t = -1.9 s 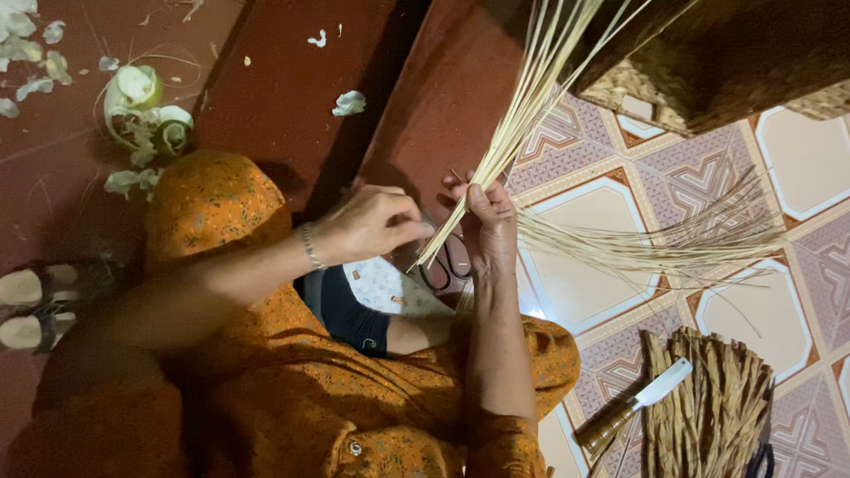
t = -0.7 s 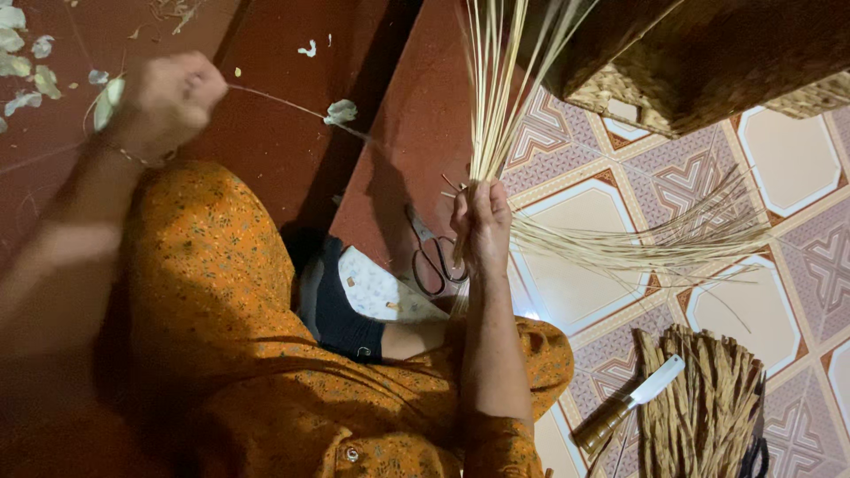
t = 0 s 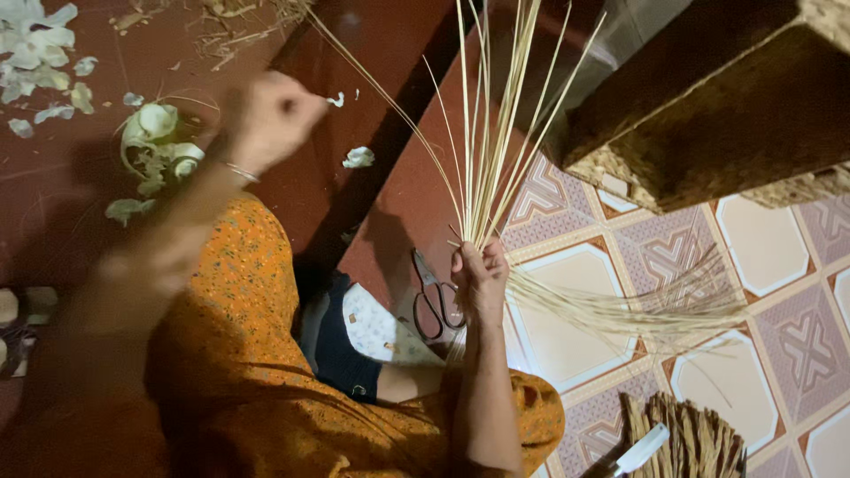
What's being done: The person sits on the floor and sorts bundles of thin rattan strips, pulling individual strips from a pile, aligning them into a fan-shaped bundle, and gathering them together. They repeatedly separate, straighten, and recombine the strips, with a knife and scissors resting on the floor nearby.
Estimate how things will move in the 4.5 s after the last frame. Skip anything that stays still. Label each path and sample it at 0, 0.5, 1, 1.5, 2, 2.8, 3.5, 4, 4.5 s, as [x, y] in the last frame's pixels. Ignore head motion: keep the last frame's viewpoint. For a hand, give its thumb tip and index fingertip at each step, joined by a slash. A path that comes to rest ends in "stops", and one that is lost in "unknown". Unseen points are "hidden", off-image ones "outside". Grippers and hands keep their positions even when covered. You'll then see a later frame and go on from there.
small bundle of pale rattan strips: [481, 186] [461, 166] [459, 154] [464, 142] [460, 140] [440, 141] [439, 168] [444, 176] [451, 175]
left hand: [321, 104]/[309, 108] [448, 148]/[443, 124] [429, 141]/[423, 128] [424, 138]/[420, 121] [430, 140]/[424, 113] [431, 144]/[430, 146] [425, 141]/[424, 138] [419, 136]/[420, 136] [441, 186]/[431, 166]
right hand: [468, 242]/[470, 246] [455, 245]/[457, 251] [466, 237]/[458, 246] [469, 231]/[463, 243] [456, 236]/[453, 239] [459, 237]/[449, 245] [459, 240]/[453, 241] [466, 241]/[457, 241] [447, 244]/[451, 244]

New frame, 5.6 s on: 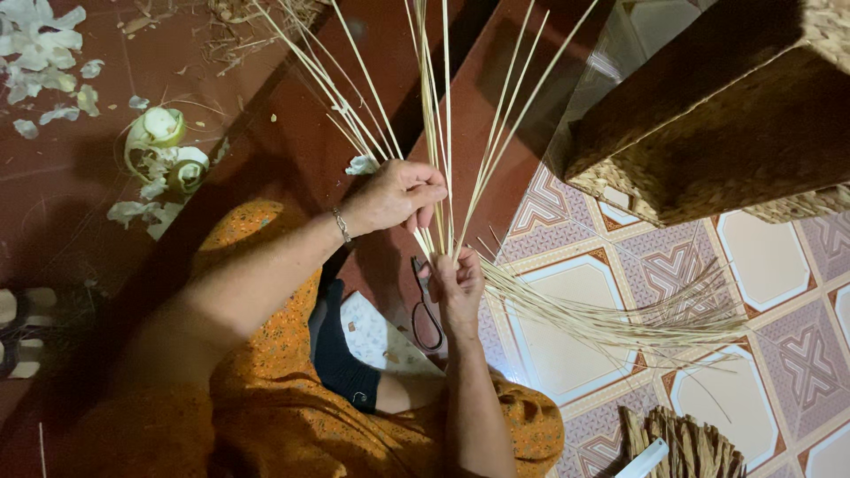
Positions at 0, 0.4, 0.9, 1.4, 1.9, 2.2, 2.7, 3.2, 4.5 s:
small bundle of pale rattan strips: [438, 179] [424, 150] [446, 149] [408, 130] [497, 144] [495, 152] [498, 166] [565, 281] [522, 226]
left hand: [440, 193]/[441, 202] [454, 259]/[459, 256] [347, 112]/[331, 74] [450, 175]/[461, 156] [519, 169]/[515, 172] [521, 178]/[526, 156] [500, 194]/[508, 178] [502, 295]/[505, 269] [504, 220]/[510, 208]
right hand: [445, 255]/[446, 256] [452, 242]/[458, 243] [465, 230]/[454, 243] [442, 242]/[427, 240] [436, 210]/[448, 201] [441, 206]/[455, 182] [434, 205]/[444, 189] [422, 252]/[448, 239] [556, 363]/[552, 359]

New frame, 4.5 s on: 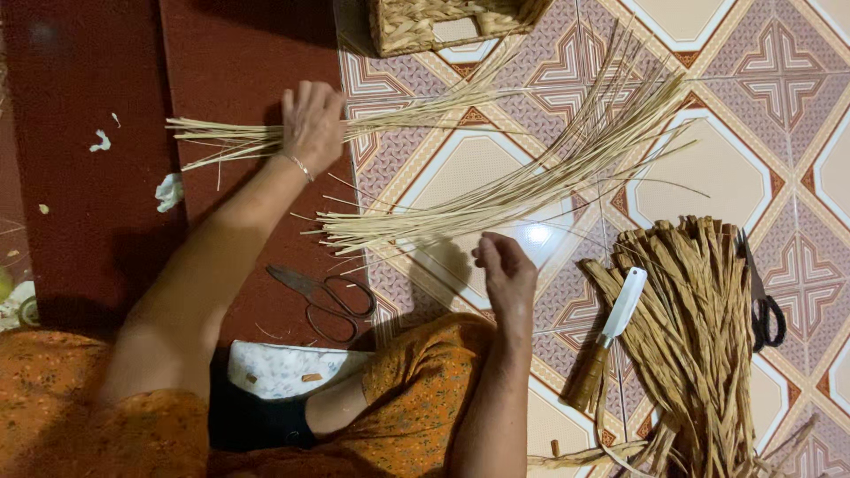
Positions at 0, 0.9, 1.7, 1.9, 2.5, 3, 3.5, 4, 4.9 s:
large bundle of pale rattan strips: [518, 193] [552, 196] [574, 160] [524, 122] [460, 131] [221, 208] [22, 244] [60, 224] [52, 211]
left hand: [349, 123]/[347, 105] [436, 243]/[432, 234] [432, 253]/[428, 228] [422, 246]/[423, 216] [437, 243]/[435, 218] [343, 205]/[359, 205] [74, 160]/[118, 160] [128, 170]/[151, 138] [146, 185]/[151, 116]
right hand: [484, 242]/[483, 238] [523, 231]/[516, 236] [477, 189]/[495, 157] [402, 182]/[432, 121] [386, 166]/[408, 116] [286, 232]/[305, 123] [421, 280]/[409, 254] [404, 265]/[411, 257] [395, 269]/[393, 253]

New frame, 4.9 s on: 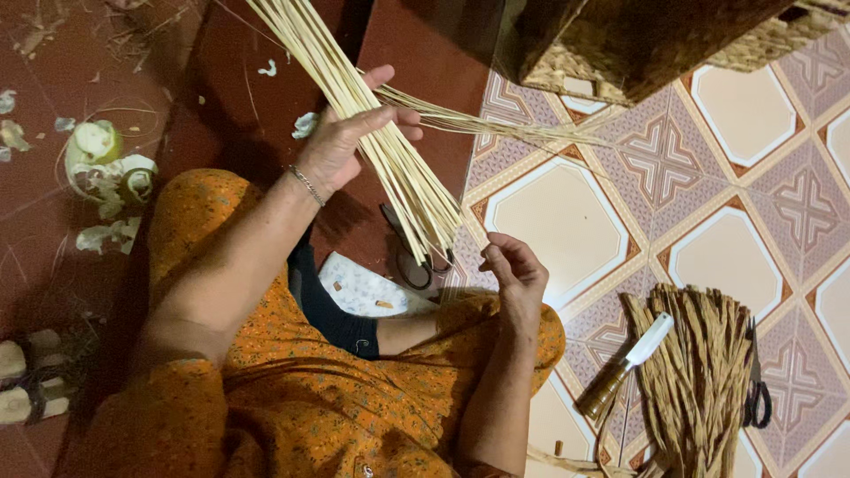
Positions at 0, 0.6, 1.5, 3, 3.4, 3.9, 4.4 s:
large bundle of pale rattan strips: [352, 100] [361, 112] [452, 108] [425, 165] [428, 133] [424, 104] [466, 127]
left hand: [390, 110]/[391, 70] [400, 141]/[402, 83] [450, 178]/[470, 145] [435, 198]/[440, 188] [436, 178]/[434, 181] [410, 180]/[418, 206] [407, 236]/[411, 257]
right hand: [492, 248]/[494, 236] [482, 253]/[483, 250] [461, 276]/[460, 276] [430, 264]/[439, 246] [435, 246]/[440, 241] [494, 186]/[492, 180] [521, 120]/[526, 107]

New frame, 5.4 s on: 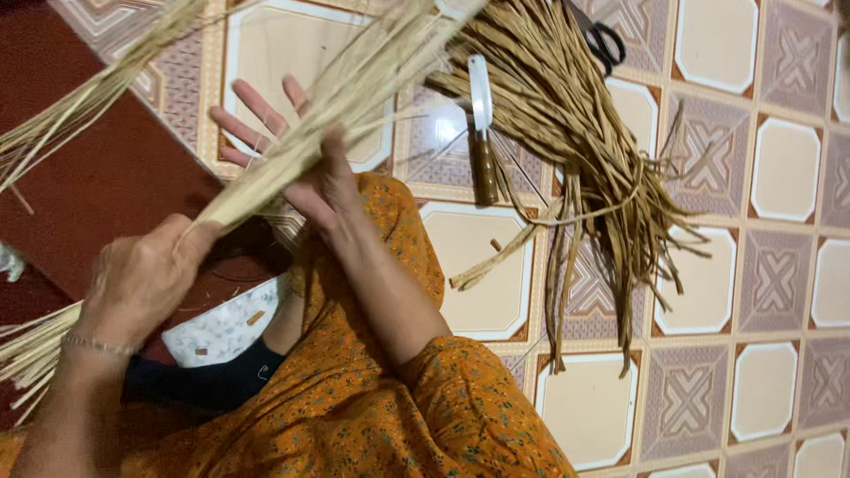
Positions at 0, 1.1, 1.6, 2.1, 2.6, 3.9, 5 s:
large bundle of pale rattan strips: [272, 173] [230, 209] [185, 200] [162, 197] [191, 196] [163, 193] [187, 140]
knife with wooden handle: [482, 130] [482, 130] [475, 142] [411, 127] stops
flat brown dried fiber strip: [507, 186] [507, 186] [507, 186] [507, 186] [489, 160] [507, 231] [298, 155]
left hand: [196, 235]/[183, 260] [229, 241]/[220, 205] [200, 207]/[199, 212] [166, 203]/[176, 211] [180, 198]/[193, 218] [158, 192]/[180, 202] [234, 170]/[208, 133]
right hand: [324, 129]/[274, 91] [236, 154]/[215, 184] [453, 188]/[480, 171] [436, 181]/[445, 179] [490, 173]/[495, 179] [542, 210]/[556, 207] [365, 177]/[371, 166]

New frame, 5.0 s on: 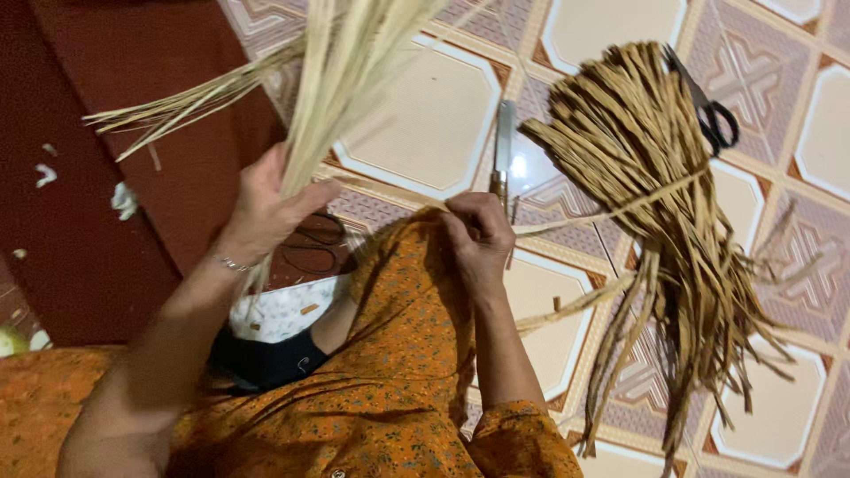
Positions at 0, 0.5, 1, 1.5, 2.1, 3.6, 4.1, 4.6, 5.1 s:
large bundle of pale rattan strips: [303, 153] [295, 135] [348, 163] [443, 181] [434, 173] [320, 88] [253, 120] [244, 122] [254, 146]
flat brown dried fiber strip: [398, 194] [394, 182] [421, 185] [449, 198] [442, 192] [287, 185] [237, 127] [141, 100] [140, 108]
left hand: [334, 188]/[321, 149] [325, 160]/[324, 153] [368, 175]/[361, 142] [441, 209]/[443, 192] [444, 189]/[445, 178] [336, 123]/[336, 124] [281, 95]/[280, 129] [253, 105]/[261, 113] [281, 135]/[290, 127]
right hand: [446, 216]/[454, 208] [467, 219]/[464, 213] [465, 214]/[459, 204] [458, 211]/[457, 200] [467, 210]/[463, 197] [406, 179]/[385, 177] [351, 137]/[350, 145] [292, 135]/[286, 127] [279, 101]/[278, 99]

